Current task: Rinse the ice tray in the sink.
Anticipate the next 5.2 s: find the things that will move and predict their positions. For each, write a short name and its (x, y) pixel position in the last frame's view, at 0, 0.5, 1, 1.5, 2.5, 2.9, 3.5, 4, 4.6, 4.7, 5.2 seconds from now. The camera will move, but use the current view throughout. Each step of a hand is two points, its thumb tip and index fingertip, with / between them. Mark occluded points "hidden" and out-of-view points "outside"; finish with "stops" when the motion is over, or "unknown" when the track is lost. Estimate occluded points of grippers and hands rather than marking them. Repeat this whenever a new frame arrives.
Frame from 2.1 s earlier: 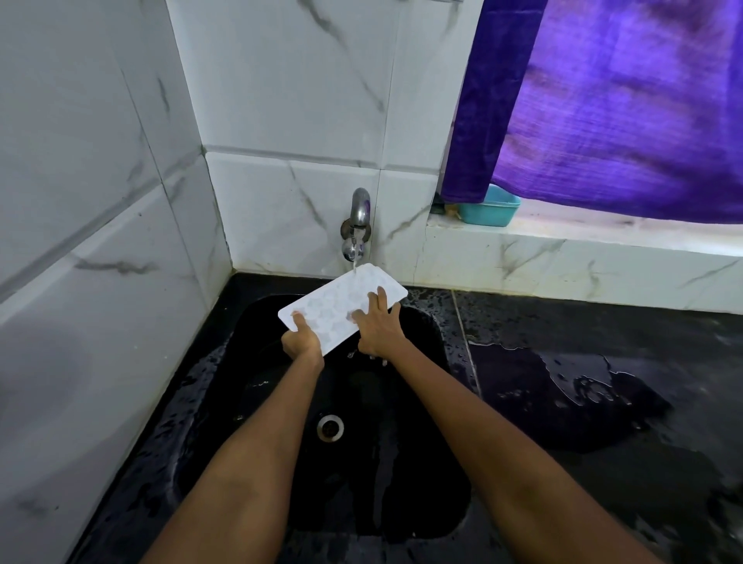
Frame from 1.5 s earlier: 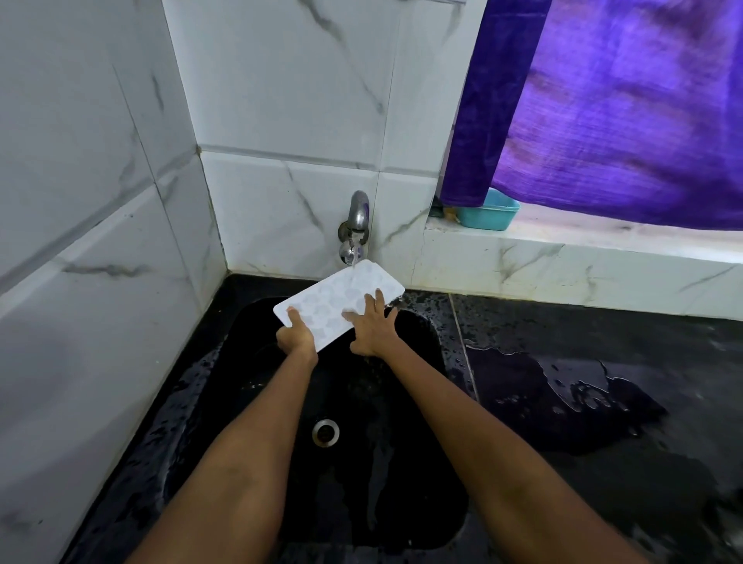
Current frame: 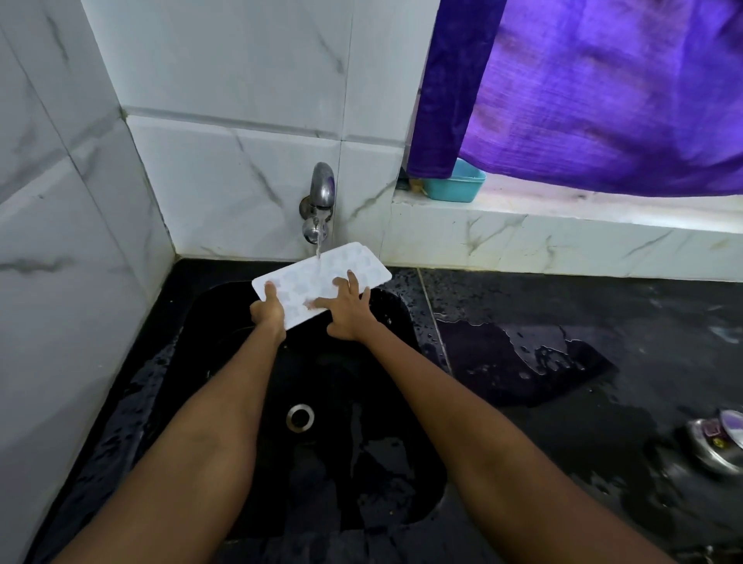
white plastic ice tray: (322, 285) (331, 285) (340, 284) (313, 300) (310, 323) (272, 340) (320, 336) (329, 325) (362, 303) (348, 309) (292, 313)
left hand: (273, 282)/(277, 301) (284, 282)/(288, 299) (289, 276)/(291, 293) (276, 323)/(274, 345) (250, 313)/(254, 327) (204, 322)/(220, 343) (282, 351)/(286, 350) (290, 350)/(294, 342) (305, 300)/(319, 322) (288, 301)/(303, 323) (219, 299)/(235, 320)
right hand: (332, 326)/(314, 303) (335, 328)/(320, 305) (326, 321)/(310, 303) (344, 259)/(354, 256) (261, 332)/(266, 301) (298, 298)/(324, 296) (337, 318)/(337, 304) (375, 287)/(381, 293) (398, 264)/(422, 261) (373, 282)/(404, 263) (260, 307)/(255, 280)

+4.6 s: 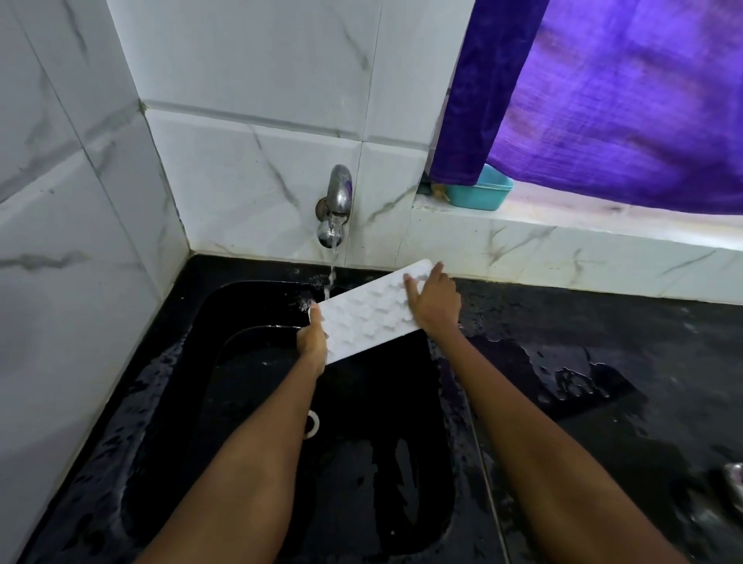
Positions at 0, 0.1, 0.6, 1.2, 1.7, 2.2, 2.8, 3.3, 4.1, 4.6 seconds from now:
white plastic ice tray: (374, 312) (359, 317) (301, 317) (288, 332) (370, 308) (317, 337) (323, 334) (301, 337) (305, 384) (348, 401)
left hand: (316, 304)/(328, 328) (298, 304)/(311, 328) (228, 299)/(243, 321) (208, 334)/(232, 355) (322, 326)/(337, 323) (271, 334)/(274, 340) (327, 302)/(305, 305) (292, 313)/(281, 315) (263, 377)/(267, 373) (274, 447)/(259, 428)
right hand: (414, 273)/(439, 271) (387, 291)/(421, 271) (269, 311)/(265, 282) (313, 293)/(327, 286) (412, 301)/(407, 283) (344, 326)/(335, 328) (334, 240)/(336, 252) (325, 225)/(321, 237) (377, 376)/(392, 334) (428, 375)/(429, 390)

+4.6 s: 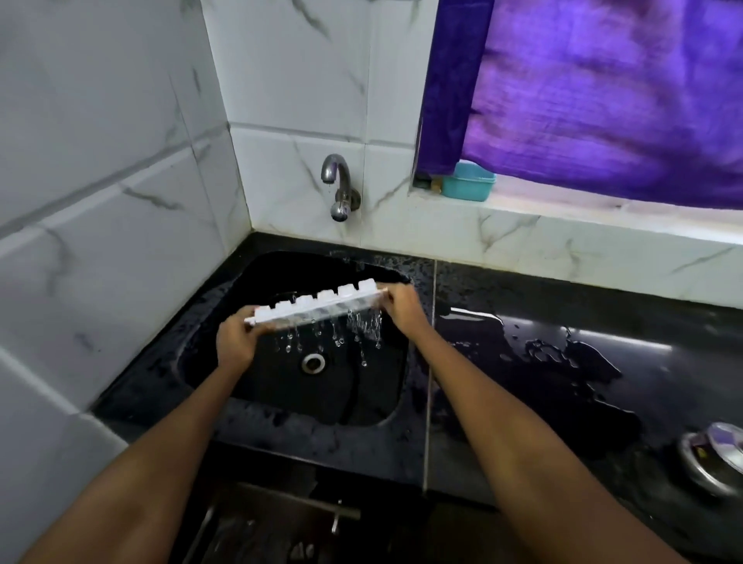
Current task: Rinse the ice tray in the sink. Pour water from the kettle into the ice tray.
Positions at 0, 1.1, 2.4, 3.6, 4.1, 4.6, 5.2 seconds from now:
white plastic ice tray: (317, 305) (465, 374) (522, 422) stops
small steel kettle: (716, 458) (716, 458) (713, 462) (527, 381) stops
left hand: (266, 326)/(260, 315) (409, 364)/(406, 353) (474, 431)/(454, 417) (461, 416)/(455, 411) stops
right hand: (375, 294)/(377, 307) (529, 398)/(533, 391) (735, 462)/outside (541, 365)/(577, 376) (537, 365)/(574, 374) (538, 366)/(571, 377) (529, 365)/(564, 374)

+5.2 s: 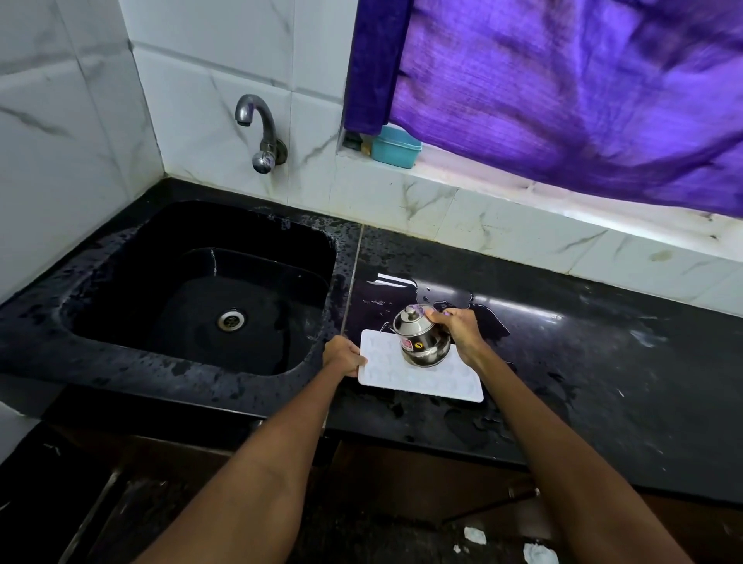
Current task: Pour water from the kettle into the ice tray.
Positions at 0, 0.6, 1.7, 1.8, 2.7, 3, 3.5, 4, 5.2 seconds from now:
small steel kettle: (421, 336) (423, 336) (438, 340) (439, 340) (443, 345) (443, 343) (456, 335) (461, 349) (461, 346)
right hand: (426, 317)/(451, 323) (427, 316)/(451, 325) (442, 318)/(466, 327) (443, 318)/(467, 328) (448, 324)/(469, 333) (447, 322)/(470, 331) (464, 315)/(480, 325) (467, 328)/(488, 338) (467, 327)/(486, 338)

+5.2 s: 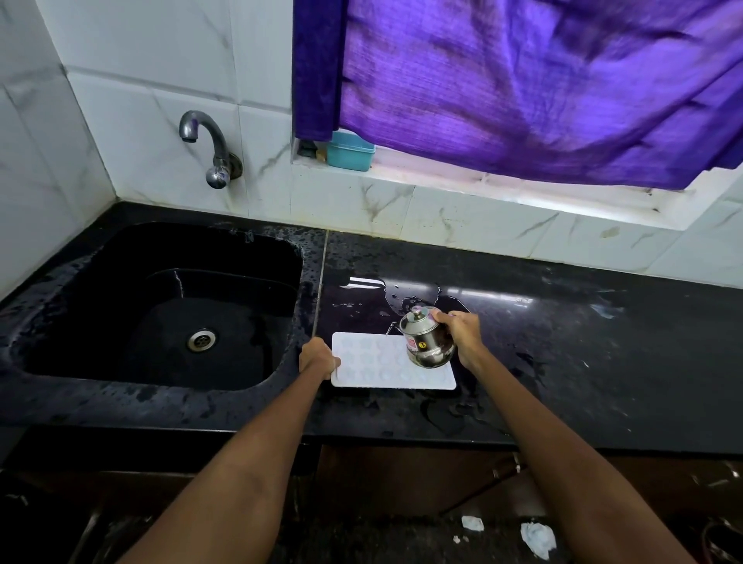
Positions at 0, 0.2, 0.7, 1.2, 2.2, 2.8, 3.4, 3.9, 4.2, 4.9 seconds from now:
small steel kettle: (427, 337) (429, 325) (443, 341) (447, 344) (454, 334) (461, 347) (461, 347) (469, 339) (474, 352) (475, 356)
right hand: (432, 318)/(449, 326) (436, 305)/(449, 313) (447, 321)/(464, 329) (451, 325)/(467, 333) (461, 313)/(473, 321) (465, 327)/(477, 337) (466, 327)/(478, 338) (477, 321)/(488, 331) (480, 332)/(491, 343) (480, 338)/(491, 350)

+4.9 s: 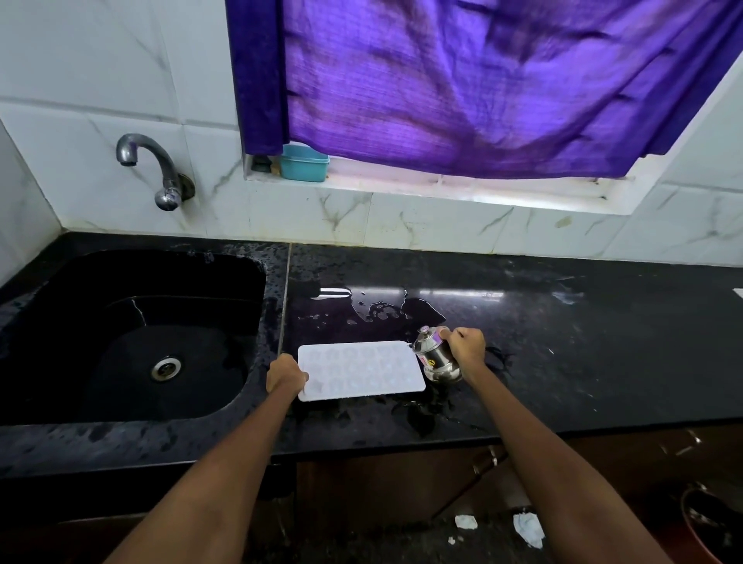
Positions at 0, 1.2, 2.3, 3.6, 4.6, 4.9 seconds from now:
small steel kettle: (439, 355) (440, 361) (442, 360) (428, 352) (415, 350) (416, 351)
right hand: (443, 336)/(453, 346) (446, 343)/(457, 353) (447, 344)/(462, 353) (431, 331)/(445, 340) (414, 331)/(436, 337) (413, 331)/(436, 338)

